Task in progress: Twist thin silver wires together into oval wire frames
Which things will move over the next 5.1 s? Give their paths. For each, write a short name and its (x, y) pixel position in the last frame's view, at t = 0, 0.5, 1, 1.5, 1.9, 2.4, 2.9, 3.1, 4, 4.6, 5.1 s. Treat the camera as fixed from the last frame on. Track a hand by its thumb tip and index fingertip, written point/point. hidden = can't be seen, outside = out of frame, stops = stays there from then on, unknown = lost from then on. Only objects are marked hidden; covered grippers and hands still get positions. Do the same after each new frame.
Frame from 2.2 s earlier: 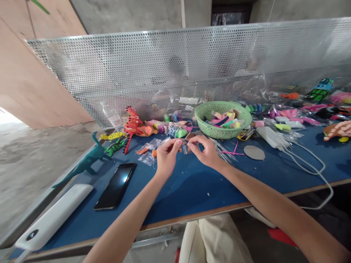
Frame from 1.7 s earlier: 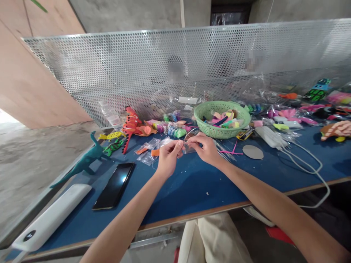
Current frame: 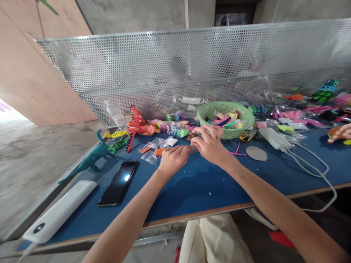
thin silver wire frame: (192, 144) (188, 142) (187, 140) (189, 141) (190, 141) (189, 140) (192, 140) (192, 141) (184, 141) (190, 143) (190, 142)
left hand: (188, 151)/(190, 152) (183, 147)/(185, 146) (183, 145)/(184, 141) (187, 143)/(187, 144) (188, 144)/(189, 147) (188, 144)/(188, 144) (188, 147)/(188, 146) (188, 147)/(188, 147) (178, 146)/(177, 133) (186, 153)/(187, 141) (185, 157)/(186, 141)
right hand: (195, 143)/(194, 144) (193, 145)/(192, 146) (192, 143)/(192, 144) (192, 140)/(193, 143) (193, 140)/(193, 141) (193, 141)/(193, 142) (199, 135)/(195, 133) (197, 138)/(193, 127) (198, 150)/(192, 134) (200, 151)/(192, 137) (202, 150)/(194, 137)

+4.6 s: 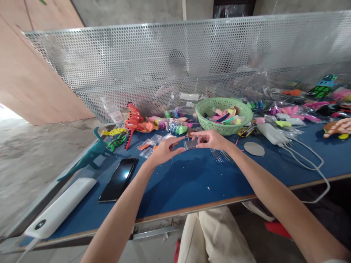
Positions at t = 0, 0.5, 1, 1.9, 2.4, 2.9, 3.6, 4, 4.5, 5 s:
left hand: (184, 150)/(186, 137) (184, 153)/(184, 137) (184, 151)/(186, 138) (185, 147)/(188, 148) (181, 142)/(182, 139) (184, 143)/(184, 144) (185, 141)/(184, 144) (188, 145)/(187, 147) (184, 143)/(185, 142) (186, 145)/(186, 146)
right hand: (198, 147)/(190, 133) (200, 146)/(192, 133) (203, 144)/(195, 133) (203, 144)/(193, 135) (198, 139)/(195, 129) (191, 143)/(190, 134) (188, 141)/(189, 144) (191, 137)/(191, 140) (197, 135)/(192, 132) (194, 136)/(191, 136)

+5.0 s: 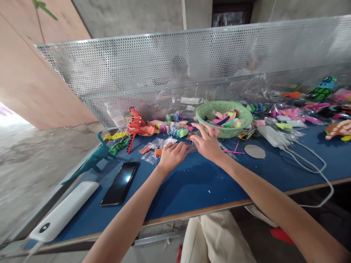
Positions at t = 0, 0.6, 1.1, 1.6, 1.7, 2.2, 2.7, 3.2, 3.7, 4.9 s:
left hand: (187, 149)/(187, 149) (183, 145)/(182, 144) (184, 141)/(184, 144) (180, 138)/(181, 143) (180, 139)/(181, 142) (188, 145)/(188, 147) (190, 148)/(190, 151) (181, 145)/(183, 144) (183, 148)/(188, 148) (186, 142)/(186, 146)

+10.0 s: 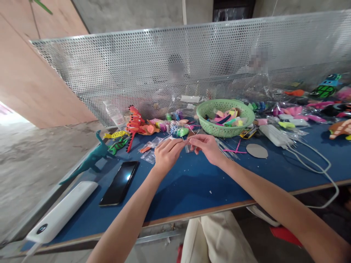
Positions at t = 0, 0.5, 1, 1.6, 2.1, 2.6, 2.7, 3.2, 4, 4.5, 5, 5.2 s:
left hand: (183, 147)/(187, 145) (185, 147)/(186, 144) (187, 145)/(187, 147) (188, 142)/(186, 149) (188, 142)/(186, 150) (185, 146)/(186, 146) (186, 146)/(186, 146) (187, 145)/(186, 150) (182, 146)/(184, 146) (188, 144)/(186, 150) (189, 146)/(185, 152) (189, 147)/(184, 154)

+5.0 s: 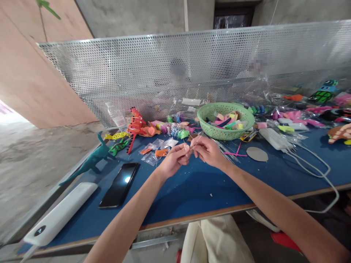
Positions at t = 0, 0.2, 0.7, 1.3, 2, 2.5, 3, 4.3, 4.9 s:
thin silver wire frame: (191, 144) (191, 145) (189, 142) (189, 142) (191, 139) (190, 139) (187, 138) (188, 145) (189, 147)
left hand: (190, 148)/(186, 154) (190, 149)/(185, 156) (186, 150)/(187, 149) (187, 150)/(188, 149) (191, 144)/(188, 152) (189, 143)/(187, 151) (183, 140)/(181, 147) (180, 140)/(183, 144) (182, 145)/(182, 151)
right hand: (193, 146)/(191, 148) (194, 146)/(192, 149) (192, 144)/(189, 142) (193, 144)/(191, 145) (194, 142)/(193, 143) (194, 142)/(191, 142) (194, 141)/(191, 142) (199, 137)/(196, 143) (197, 139)/(198, 147)

